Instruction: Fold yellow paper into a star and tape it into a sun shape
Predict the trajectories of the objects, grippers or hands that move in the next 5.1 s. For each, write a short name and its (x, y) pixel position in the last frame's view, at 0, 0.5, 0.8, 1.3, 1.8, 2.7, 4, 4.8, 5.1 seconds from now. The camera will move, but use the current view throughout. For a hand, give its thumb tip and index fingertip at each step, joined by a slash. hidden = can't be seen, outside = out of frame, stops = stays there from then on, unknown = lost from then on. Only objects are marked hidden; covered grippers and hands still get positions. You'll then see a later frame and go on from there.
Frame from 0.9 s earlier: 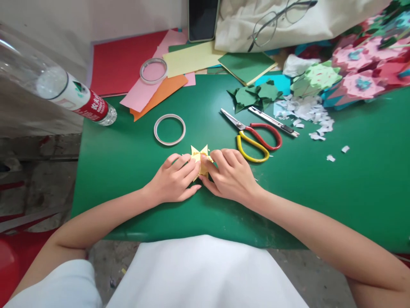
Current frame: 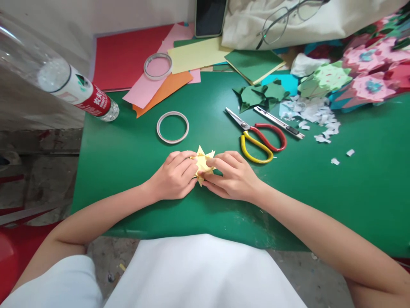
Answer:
yellow paper sun: (202, 164) (200, 163) (201, 163) (200, 164) (200, 165) (201, 163) (208, 131) stops
roll of double-sided tape: (172, 127) (172, 127) (172, 127) (172, 127) (172, 127) (172, 127) (172, 127) (185, 141) (186, 141)
left hand: (196, 175)/(197, 170) (194, 173)/(198, 154) (195, 173)/(198, 155) (195, 173)/(199, 155) (196, 173)/(198, 155) (195, 173)/(199, 155) (181, 150)/(179, 137) (186, 164)/(182, 150) (190, 163)/(185, 144)
right hand: (201, 179)/(204, 175) (198, 179)/(200, 173) (197, 179)/(195, 165) (197, 178)/(203, 157) (200, 178)/(210, 169) (201, 179)/(203, 170) (215, 145)/(212, 139) (241, 139)/(246, 127) (254, 145)/(257, 130)

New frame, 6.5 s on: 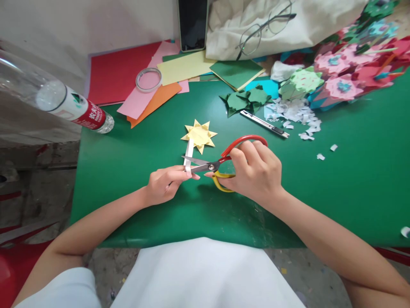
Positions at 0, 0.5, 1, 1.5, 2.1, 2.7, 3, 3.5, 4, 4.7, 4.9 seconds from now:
roll of double-sided tape: (189, 155) (186, 155) (184, 153) (175, 144) (157, 134) (157, 133) (158, 133) (163, 134) stops
red and yellow scissors: (217, 166) (215, 169) (214, 170) (241, 134) (234, 134) stops
green origami leaf star: (235, 102) (235, 102) (235, 102) (235, 102) (235, 102) (235, 102) (241, 93) (242, 94) (201, 170) (206, 170) (206, 170)
green origami leaf star: (258, 96) (258, 96) (258, 96) (258, 96) (258, 96) (259, 95) (261, 93) (266, 105) (219, 188) (218, 180) (218, 180)
small white piece of tape: hidden hidden hidden hidden (174, 145) (174, 144) (175, 143) (172, 140) (169, 156) (200, 186) (201, 189)
left hand: (184, 177)/(192, 180) (185, 178)/(186, 184) (182, 174)/(185, 182) (176, 164)/(181, 169) (166, 148)/(175, 151) (166, 147)/(175, 150) (167, 148)/(175, 150) (166, 146)/(174, 146) (165, 157)/(167, 163) (190, 197)/(198, 194) (191, 199)/(197, 196)
right hand: (211, 168)/(229, 159) (212, 168)/(230, 165) (219, 163)/(231, 168) (232, 137)/(248, 133) (238, 134)/(241, 126) (231, 130)/(232, 110) (232, 126)/(239, 104) (246, 136)/(244, 113) (212, 173)/(217, 177) (210, 192)/(208, 196) (210, 193)/(208, 196)

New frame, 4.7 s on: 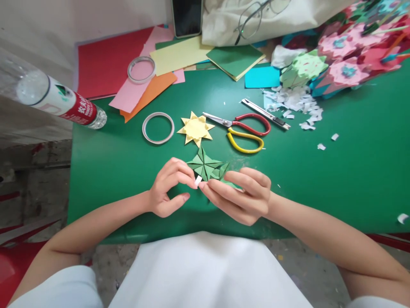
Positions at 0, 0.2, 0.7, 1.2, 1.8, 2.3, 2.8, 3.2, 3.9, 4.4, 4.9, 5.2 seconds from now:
green origami leaf star: (203, 164) (203, 164) (203, 164) (203, 164) (202, 172) (204, 163) (202, 162) (202, 162) (201, 164) (200, 167) (200, 172) (198, 174)
small white piece of tape: (198, 181) (199, 183) (204, 177) (201, 149) (200, 163) (197, 169) (195, 167) (194, 167) (191, 170) stops
left hand: (188, 192)/(196, 189) (189, 193)/(196, 191) (188, 188)/(200, 182) (187, 165)/(193, 155) (193, 172)/(197, 172) (196, 175)/(198, 163) (196, 176)/(195, 163) (196, 175)/(195, 163) (194, 170)/(181, 167) (193, 171)/(182, 164) (195, 172)/(184, 165) (195, 171)/(180, 164)
right hand: (208, 186)/(207, 191) (208, 187)/(206, 190) (210, 180)/(209, 182) (197, 181)/(203, 150) (206, 171)/(204, 165) (201, 164)/(201, 169) (199, 163)/(198, 167) (198, 163)/(197, 167) (198, 167)/(197, 170) (203, 166)/(204, 155) (201, 164)/(204, 169) (200, 165)/(202, 169)

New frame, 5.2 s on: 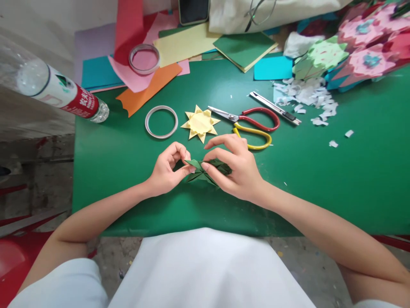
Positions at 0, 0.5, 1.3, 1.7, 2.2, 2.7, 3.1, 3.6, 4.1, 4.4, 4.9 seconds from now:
roll of double-sided tape: (161, 121) (161, 121) (162, 124) (170, 121) (170, 125) (178, 132) (184, 135) (185, 135) (185, 135) (185, 129) (168, 121)
red and yellow scissors: (238, 119) (238, 119) (238, 119) (239, 119) (237, 130) (224, 141) (217, 149) (216, 150) (217, 150) (223, 145) (249, 114)
left hand: (199, 167)/(184, 159) (198, 173)/(194, 160) (169, 138)/(170, 138) (171, 139)/(166, 135) (180, 147)/(171, 131) (183, 154)/(182, 141) (184, 160)/(189, 157) (183, 157)/(185, 164) (184, 156)/(182, 164) (180, 154)/(185, 158) (175, 139)/(180, 139)
right hand: (205, 161)/(207, 165) (206, 159)/(207, 164) (241, 128)/(236, 122) (248, 132)/(246, 117) (227, 137)/(241, 124) (211, 152)/(230, 133) (212, 152)/(228, 141) (211, 152)/(228, 145) (214, 146)/(237, 156) (219, 143)/(244, 147) (247, 126)/(257, 112)

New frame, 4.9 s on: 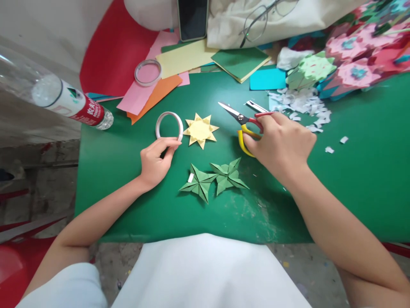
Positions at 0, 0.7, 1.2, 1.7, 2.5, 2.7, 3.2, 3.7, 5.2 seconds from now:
red and yellow scissors: (247, 121) (236, 124) stops
green origami leaf star: (199, 181) (199, 181) (201, 186) (201, 190) (202, 166) (202, 160) (205, 175) (205, 164) (205, 159)
small white piece of tape: (190, 178) (190, 178) (193, 182) (192, 183) (192, 165) (193, 161) (198, 182) (203, 173) (205, 170)
small white piece of tape: (180, 139) (182, 137) (197, 149) (204, 159) (222, 136) (214, 136) (209, 146) (215, 153) (205, 165)
left hand: (176, 145)/(181, 145) (181, 154)/(186, 145) (197, 170)/(200, 157) (197, 174)/(202, 166) (189, 157)/(189, 152) (187, 154)/(184, 151) (196, 174)/(200, 172) (197, 173)/(202, 156) (197, 174)/(202, 153)
right hand: (245, 133)/(255, 120) (239, 133)/(240, 121) (237, 134)/(238, 121) (211, 162)/(207, 165) (220, 153)/(219, 139) (213, 158)/(215, 136) (213, 163)/(210, 150) (218, 151)/(218, 156) (207, 162)/(209, 163)

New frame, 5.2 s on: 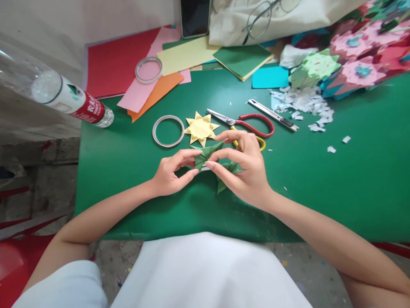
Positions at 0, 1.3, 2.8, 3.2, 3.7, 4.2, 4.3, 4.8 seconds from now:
green origami leaf star: (206, 157) (207, 158) (202, 167) (200, 168) (203, 162) (202, 163) (201, 166) (196, 177)
small white piece of tape: (206, 169) hidden (197, 173) (195, 174) (198, 170) (198, 172) (198, 175) (194, 186)
small white piece of tape: (206, 163) (199, 165) hidden hidden (192, 158) (191, 161) (190, 165) (187, 176)
left hand: (198, 172)/(203, 151) (196, 171)/(204, 155) (198, 163)/(191, 151) (197, 162)/(187, 154) (198, 164)/(190, 153) (196, 167)/(195, 149) (189, 160)/(191, 149) (176, 147)/(177, 142)
right hand: (208, 161)/(210, 162) (202, 159)/(204, 162) (206, 157)/(212, 163) (204, 160)/(211, 154) (214, 149)/(222, 158) (215, 148)/(220, 157) (214, 149)/(219, 158) (210, 157)/(211, 155)

